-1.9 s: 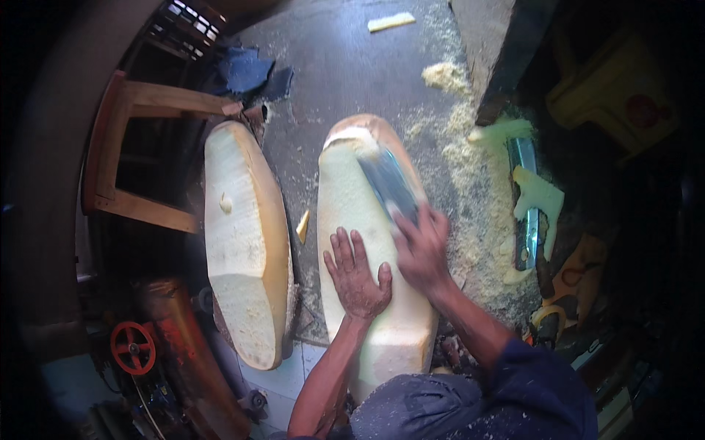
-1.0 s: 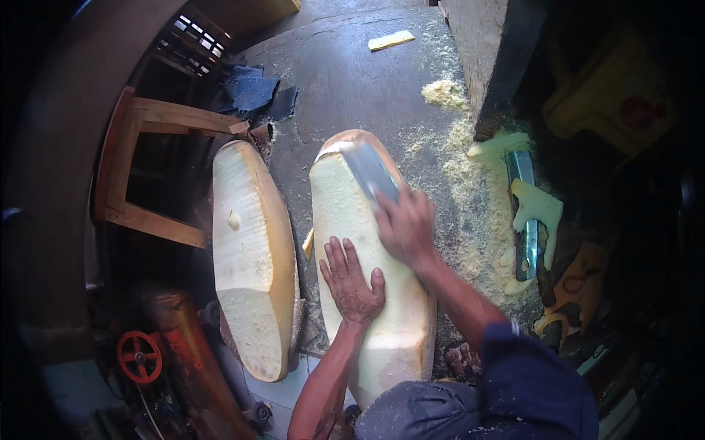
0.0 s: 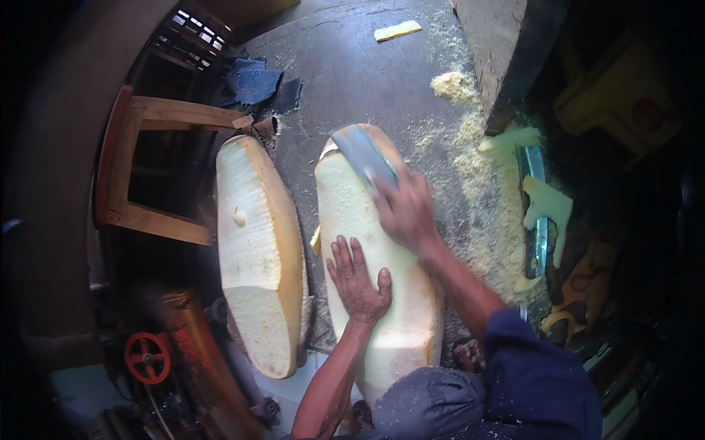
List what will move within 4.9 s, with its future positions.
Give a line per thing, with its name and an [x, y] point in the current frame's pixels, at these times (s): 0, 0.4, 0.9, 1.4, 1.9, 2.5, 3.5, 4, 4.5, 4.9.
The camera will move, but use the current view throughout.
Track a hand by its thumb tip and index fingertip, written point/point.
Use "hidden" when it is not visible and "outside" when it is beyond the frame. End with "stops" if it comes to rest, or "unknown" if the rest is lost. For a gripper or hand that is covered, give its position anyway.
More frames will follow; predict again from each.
wide flat metal rasp blade: [374, 169] [363, 152] [387, 188] [423, 233] [415, 212] [367, 136] [393, 204] [409, 241] [445, 288] [509, 272]
right hand: [388, 212]/[381, 191] [382, 197]/[376, 177] [397, 225]/[392, 204] [422, 244]/[414, 222] [420, 239]/[414, 218] [392, 185]/[389, 169] [389, 219]/[384, 203] [400, 246]/[395, 227] [452, 301]/[449, 280] [533, 312]/[532, 312]

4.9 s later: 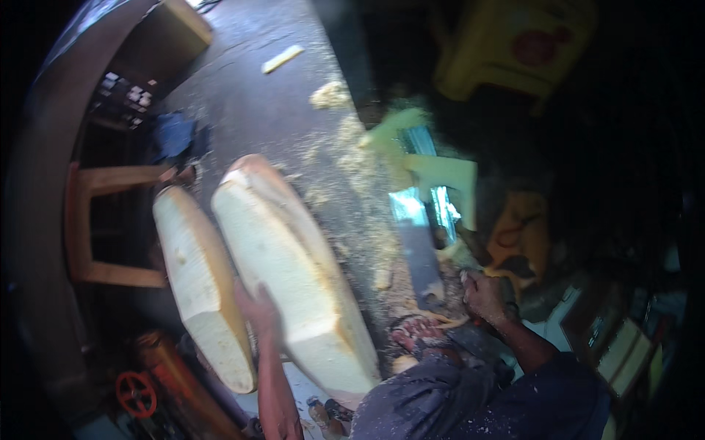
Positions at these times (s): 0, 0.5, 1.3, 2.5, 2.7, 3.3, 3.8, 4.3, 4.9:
pale foam motorcycle seat with orange tip: [293, 277] [313, 289] [327, 300] [345, 325] stops
long knife with wooden handle: [460, 220] [460, 220] [455, 220] [333, 258] [316, 261] [317, 293] [316, 301] [315, 306] [299, 298]
left hand: [261, 286]/[242, 280] [280, 320]/[264, 322] [296, 329]/[285, 328] [332, 360]/[309, 358] [331, 360]/[308, 358] [331, 358]/[306, 358] [335, 358]/[309, 359] stops
right hand: [466, 279]/[468, 280] [509, 275]/[510, 276] [476, 265]/[481, 241] [375, 271]/[365, 278] [342, 277]/[332, 286] [344, 315]/[330, 321] [337, 318]/[327, 325] [328, 321]/[323, 326] [314, 323]/[316, 324]

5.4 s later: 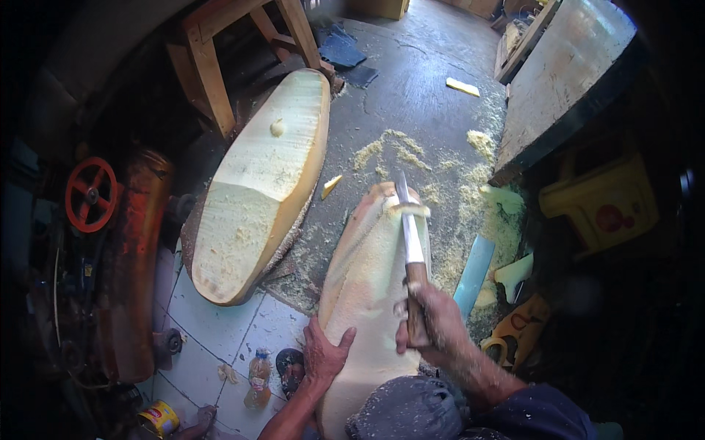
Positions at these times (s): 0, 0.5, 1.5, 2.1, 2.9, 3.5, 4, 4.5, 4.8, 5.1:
wide flat metal rasp blade: [474, 275] [474, 275] [474, 275] [478, 276] [391, 194] [378, 184] [421, 208] [389, 194] [381, 213] [397, 181]
long knife with wooden handle: [413, 249] [407, 244] [504, 238] [482, 229] stops
small curled white foam strip: [408, 209] [417, 205] [424, 169] stops
left hand: [354, 331]/[313, 315] [362, 333]/[320, 316] [338, 327]/[309, 310] [373, 285]/[360, 256] [395, 275]/[391, 244] [394, 274]/[393, 242] [393, 273]/[390, 242] [384, 275]/[384, 243] [382, 277]/[380, 246] [381, 278]/[379, 247]
right hand: [412, 272]/[401, 279] [409, 276]/[407, 280] [483, 279]/[502, 262] [466, 299]/[475, 274] [433, 246]/[416, 218] [433, 243]/[418, 223] [436, 232]/[422, 215] [416, 222]/[406, 200] [413, 225]/[398, 205] [413, 212]/[397, 188]

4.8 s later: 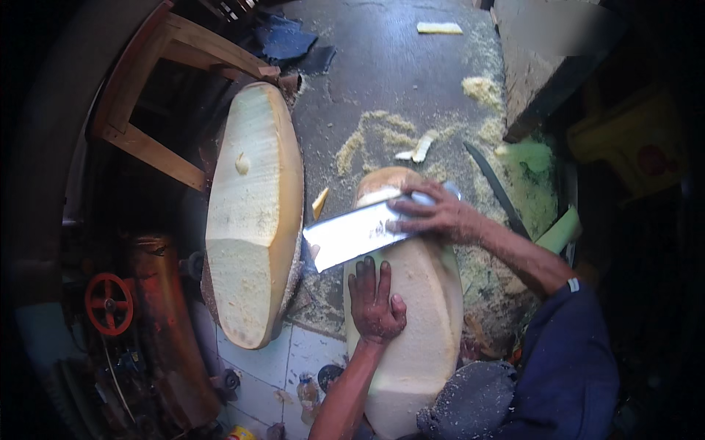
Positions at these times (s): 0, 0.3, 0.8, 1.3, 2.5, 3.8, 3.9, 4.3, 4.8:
wide flat metal rasp blade: [377, 225] [384, 183] [371, 225] [368, 190] [360, 223] [359, 226] [362, 188] [363, 208] [371, 180]
left hand: [396, 295]/[386, 262] [395, 296]/[385, 263] [394, 297]/[385, 265] [397, 302]/[389, 270] [412, 302]/[407, 274] [408, 300]/[405, 273] stops
right hand: [424, 218]/[397, 206] [420, 204]/[388, 189] [414, 201]/[379, 194] [403, 184]/[375, 193] [376, 176]/[362, 191] [373, 193]/[365, 205] [372, 180]/[364, 194] [383, 178]/[371, 183] [397, 179]/[377, 183]

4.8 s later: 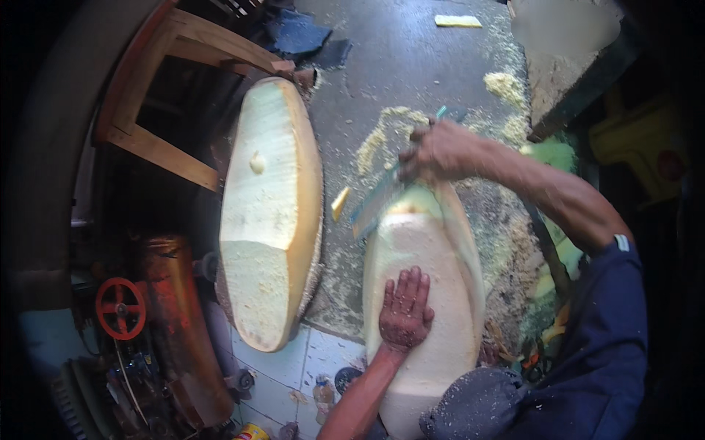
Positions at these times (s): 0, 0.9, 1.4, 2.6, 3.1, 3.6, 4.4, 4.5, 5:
wide flat metal rasp blade: [394, 180] [401, 219] [403, 213] [432, 201] [460, 234] [391, 168] [428, 189] [424, 217] [426, 168]
left hand: [428, 303]/[424, 275] [418, 300]/[417, 271] [414, 303]/[414, 273] [430, 292]/[431, 262] [433, 291]/[433, 262] [437, 289]/[436, 261] [394, 353]/[375, 351] [390, 352]/[373, 352] [387, 354]/[371, 352]
right hand: [421, 179]/[400, 183] [442, 201]/[416, 196] [440, 223]/[420, 214] [463, 272]/[455, 250] [467, 284]/[461, 262] [445, 225]/[420, 207] [460, 181]/[432, 193] [455, 186]/[430, 203] [443, 179]/[421, 178]

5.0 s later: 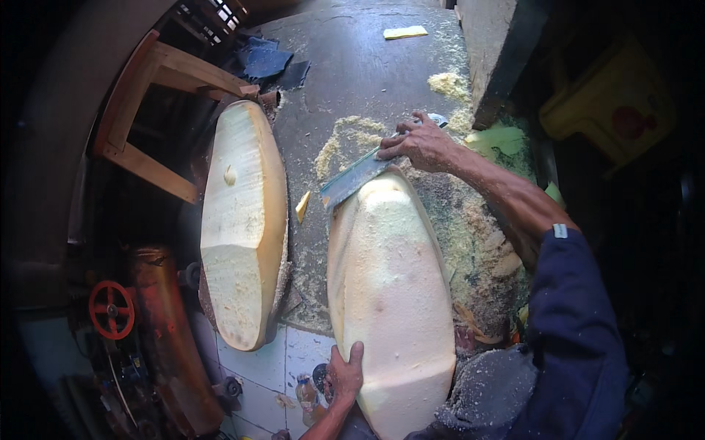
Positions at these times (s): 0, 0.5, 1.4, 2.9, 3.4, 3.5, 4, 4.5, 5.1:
wide flat metal rasp blade: [374, 165] [370, 215] [366, 191] [384, 160] [370, 206] [383, 161] [372, 185] [375, 195] [400, 131]
left hand: [360, 345]/[347, 347] [361, 347]/[347, 346] [360, 346]/[348, 347] [356, 343]/[348, 341] [351, 340]/[346, 333] [351, 341]/[346, 332] [348, 341]/[345, 330] [344, 333]/[352, 335] [345, 330]/[354, 333]
right hand: [391, 174]/[371, 175] [388, 168]/[370, 173] [387, 187]/[367, 195] [405, 160]/[387, 157] [396, 174]/[379, 174] [403, 163]/[386, 156] [403, 178]/[378, 175] [401, 184]/[382, 176] [411, 173]/[407, 150]

